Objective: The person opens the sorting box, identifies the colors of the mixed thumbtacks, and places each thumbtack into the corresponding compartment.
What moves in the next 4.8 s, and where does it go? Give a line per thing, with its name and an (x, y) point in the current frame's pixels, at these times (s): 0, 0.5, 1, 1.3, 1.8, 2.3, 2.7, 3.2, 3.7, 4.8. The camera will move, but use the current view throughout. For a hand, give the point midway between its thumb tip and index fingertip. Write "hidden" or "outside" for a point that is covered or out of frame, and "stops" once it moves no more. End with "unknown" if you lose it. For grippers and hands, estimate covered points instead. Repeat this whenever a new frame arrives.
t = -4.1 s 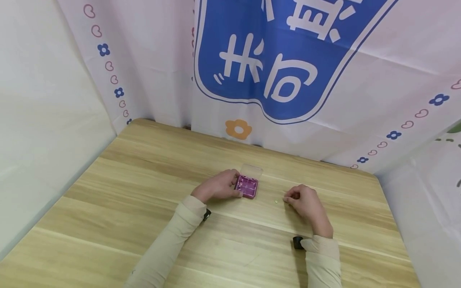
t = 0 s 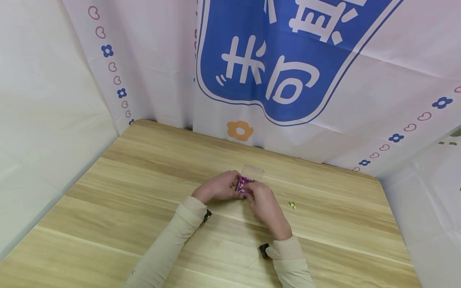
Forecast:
silver thumbtack: (290, 204) (290, 204) (290, 204) (290, 204) (289, 204) (291, 203) (298, 196) (296, 190) (284, 189) (249, 187)
right hand: (238, 192) (247, 190) (278, 197) (287, 203) (284, 205) (286, 204) (292, 196) (290, 191) (278, 190) (242, 191)

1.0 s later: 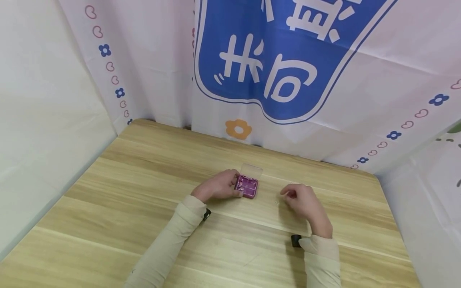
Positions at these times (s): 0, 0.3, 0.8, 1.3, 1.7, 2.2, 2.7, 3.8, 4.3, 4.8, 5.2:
silver thumbtack: (289, 202) (289, 202) (288, 202) (290, 201) (297, 194) (295, 188) (283, 187) (248, 186) (242, 187) stops
right hand: (276, 196) (286, 201) (283, 203) (285, 202) (291, 194) (289, 189) (277, 188) (241, 190) stops

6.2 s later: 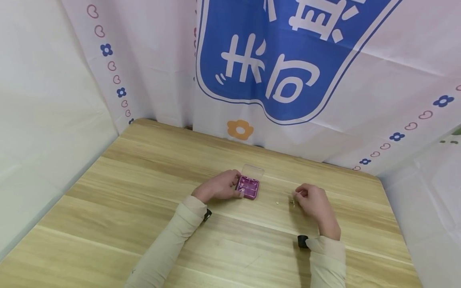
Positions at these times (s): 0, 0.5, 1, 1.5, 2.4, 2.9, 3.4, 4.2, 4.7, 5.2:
gold thumbtack: (294, 200) (294, 199) (293, 197) (296, 196) (291, 191) (260, 183) (257, 183) (251, 186) stops
right hand: (288, 192) (287, 197) (289, 196) (291, 196) (285, 192) (255, 186) (251, 185) (252, 185) (264, 185) (289, 184)

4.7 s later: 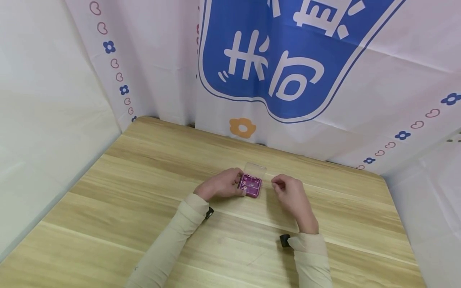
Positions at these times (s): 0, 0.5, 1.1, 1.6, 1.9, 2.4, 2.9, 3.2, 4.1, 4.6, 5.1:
gold thumbtack: hidden (294, 201) (294, 201) (293, 199) (293, 199) (297, 191) (298, 186) (294, 186) (269, 183) (260, 182) (258, 182)
right hand: (266, 184) (291, 183) (288, 197) (287, 199) (286, 199) (291, 192) (292, 187) (288, 186) (263, 184) (255, 184) (254, 184)

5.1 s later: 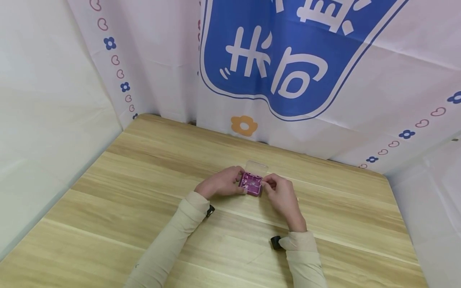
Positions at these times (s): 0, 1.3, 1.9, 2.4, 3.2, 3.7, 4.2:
gold thumbtack: (281, 200) (281, 200) (281, 200) (280, 200) (285, 189) (286, 180) (283, 177)
right hand: (255, 183) (267, 183) (279, 194) (275, 199) (278, 190) (279, 181) (277, 180)

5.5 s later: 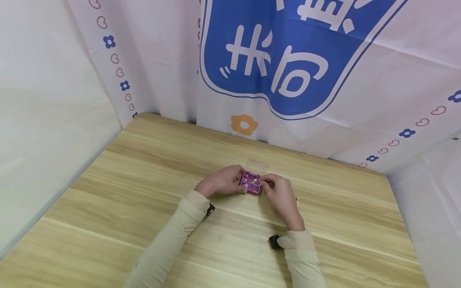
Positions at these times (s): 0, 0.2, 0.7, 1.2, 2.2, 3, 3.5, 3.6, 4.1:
right hand: (254, 181) (254, 181) (254, 180) (256, 181) (287, 180) (290, 194) (290, 195) (291, 195) (294, 192)

